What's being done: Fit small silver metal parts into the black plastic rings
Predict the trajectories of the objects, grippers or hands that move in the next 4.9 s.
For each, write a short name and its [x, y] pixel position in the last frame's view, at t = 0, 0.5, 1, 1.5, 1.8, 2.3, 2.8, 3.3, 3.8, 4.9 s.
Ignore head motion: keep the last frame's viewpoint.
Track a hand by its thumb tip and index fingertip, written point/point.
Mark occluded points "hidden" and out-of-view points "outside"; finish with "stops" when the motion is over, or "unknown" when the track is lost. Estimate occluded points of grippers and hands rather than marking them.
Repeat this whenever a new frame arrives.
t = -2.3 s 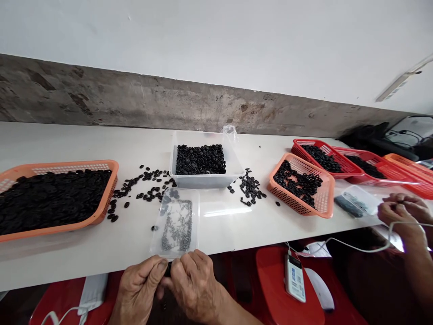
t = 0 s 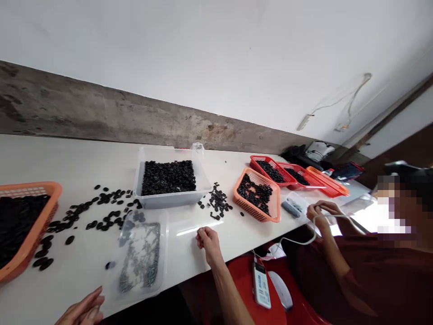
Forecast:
black plastic ring: hidden hidden hidden [98, 226] [97, 248] [94, 264] [100, 263] [124, 258] [124, 266] [120, 280]
small silver metal part: hidden hidden hidden hidden hidden hidden hidden [125, 256] [128, 263] [122, 278]
right hand: [200, 223]/[198, 234] [142, 266]/[138, 263] [153, 250]/[146, 257] [152, 247]/[141, 251] [138, 240]/[137, 234] [126, 252]/[127, 245] [136, 245]/[130, 249] [130, 252]/[128, 255] [133, 261]/[129, 267] [127, 272]/[124, 280]

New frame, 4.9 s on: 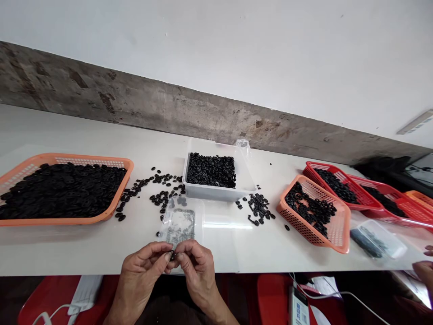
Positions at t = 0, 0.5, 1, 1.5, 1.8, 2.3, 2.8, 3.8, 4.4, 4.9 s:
black plastic ring: [173, 256] [174, 260] [175, 255] [176, 260] [177, 259] [173, 247] [178, 243] [190, 242] [193, 243] [192, 251]
left hand: [173, 254]/[171, 247] [176, 260]/[173, 249] [175, 254]/[173, 239] [175, 263]/[176, 253] [178, 260]/[177, 252] [171, 245]/[168, 242] [176, 245]/[178, 244] [157, 204]/[158, 197] [161, 197]/[160, 195] [179, 247]/[182, 235]
right hand: [178, 252]/[175, 257] [179, 257]/[174, 264] [181, 256]/[179, 258] [181, 260]/[177, 265] [179, 258]/[175, 265] [178, 253]/[177, 248] [181, 241]/[179, 242] [192, 238]/[192, 243] [194, 241]/[194, 240] [194, 249]/[192, 242]

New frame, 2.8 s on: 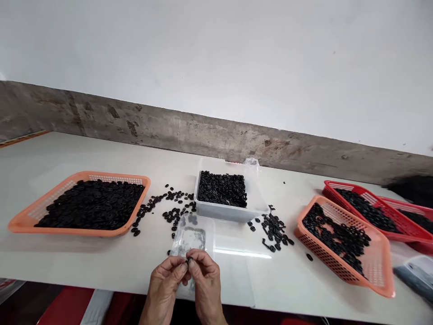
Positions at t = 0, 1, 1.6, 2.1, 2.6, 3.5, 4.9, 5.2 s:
black plastic ring: [188, 262] [200, 263] [203, 264] [202, 270] [201, 287] [203, 289] [195, 296] [193, 298]
black oval plastic cap: hidden hidden hidden [188, 267] [186, 282] [188, 294] stops
left hand: [187, 264]/[188, 264] [168, 221]/[169, 215] [172, 215]/[171, 213] [190, 266]/[192, 253] [188, 291]/[188, 269] [191, 301]/[191, 281] [190, 307]/[193, 282] [189, 308]/[193, 283]
right hand: [192, 260]/[190, 261] [202, 258]/[202, 264] [204, 261]/[204, 260] [204, 268]/[202, 261] [198, 295]/[199, 280] [201, 295]/[200, 281] [196, 306]/[192, 289] [193, 308]/[192, 295]

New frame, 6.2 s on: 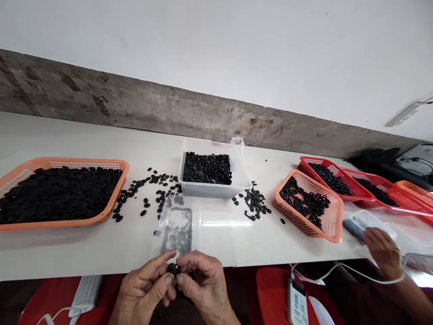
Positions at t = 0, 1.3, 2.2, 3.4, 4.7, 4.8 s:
black plastic ring: [177, 271] [179, 277] [177, 278] [180, 281] [174, 277] [170, 272]
black oval plastic cap: [173, 270] [178, 277] [176, 278] [179, 281] [172, 277] [169, 272]
left hand: [172, 270]/[176, 253] [181, 273]/[181, 292] [179, 272]/[178, 297] [182, 277]/[182, 304] [176, 272]/[183, 276] [172, 268]/[178, 267]
right hand: [177, 278]/[176, 267] [184, 279]/[179, 267] [183, 281]/[178, 266] [186, 288]/[181, 268] [183, 275]/[176, 261] [188, 266]/[178, 256]

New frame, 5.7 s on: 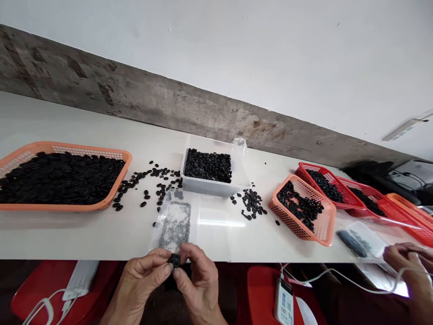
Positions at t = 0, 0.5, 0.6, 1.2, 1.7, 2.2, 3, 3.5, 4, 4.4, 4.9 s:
black plastic ring: [175, 261] [174, 267] [174, 265] [173, 263] [175, 264] [176, 265] [174, 260] [135, 223] hidden hidden hidden
black oval plastic cap: [174, 260] [173, 266] [174, 265] [173, 262] [174, 264] [175, 265] [174, 260] [135, 223] hidden hidden hidden
left hand: [173, 264]/[171, 272] [173, 274]/[178, 257] [173, 275]/[178, 256] [172, 269]/[175, 250] [174, 269]/[179, 251] [170, 269]/[180, 254] [171, 267]/[177, 249] [133, 224]/[137, 216] [125, 188]/[127, 184] [144, 183]/[142, 176] [157, 185]/[156, 180]
right hand: [176, 269]/[180, 248] [176, 275]/[175, 260] [176, 273]/[176, 260] [173, 273]/[175, 258] [175, 273]/[176, 260] [175, 272]/[176, 262] [178, 268]/[176, 259] [176, 253]/[173, 245] [179, 231]/[171, 237] [177, 229]/[168, 223] [178, 229]/[169, 227]

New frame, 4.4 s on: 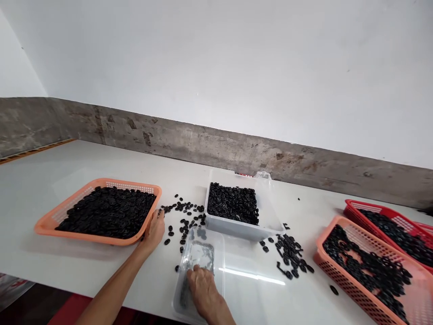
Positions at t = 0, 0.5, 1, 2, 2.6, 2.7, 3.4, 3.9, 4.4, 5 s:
black plastic ring: hidden hidden hidden [170, 243] [196, 283] [196, 281] [203, 299] [199, 298] [200, 304] [199, 304]
small silver metal part: hidden hidden hidden hidden hidden [198, 279] [205, 297] [202, 300] [201, 304] [200, 306]
left hand: [167, 219]/[166, 212] [179, 222]/[178, 216] unknown
right hand: [197, 282]/[189, 272] [199, 282]/[189, 277] [198, 286]/[192, 285] [197, 280]/[193, 284] [204, 286]/[199, 291] [203, 286]/[197, 287] [211, 295]/[207, 301] [210, 294]/[206, 300] [208, 296]/[204, 301] [206, 300]/[201, 309]

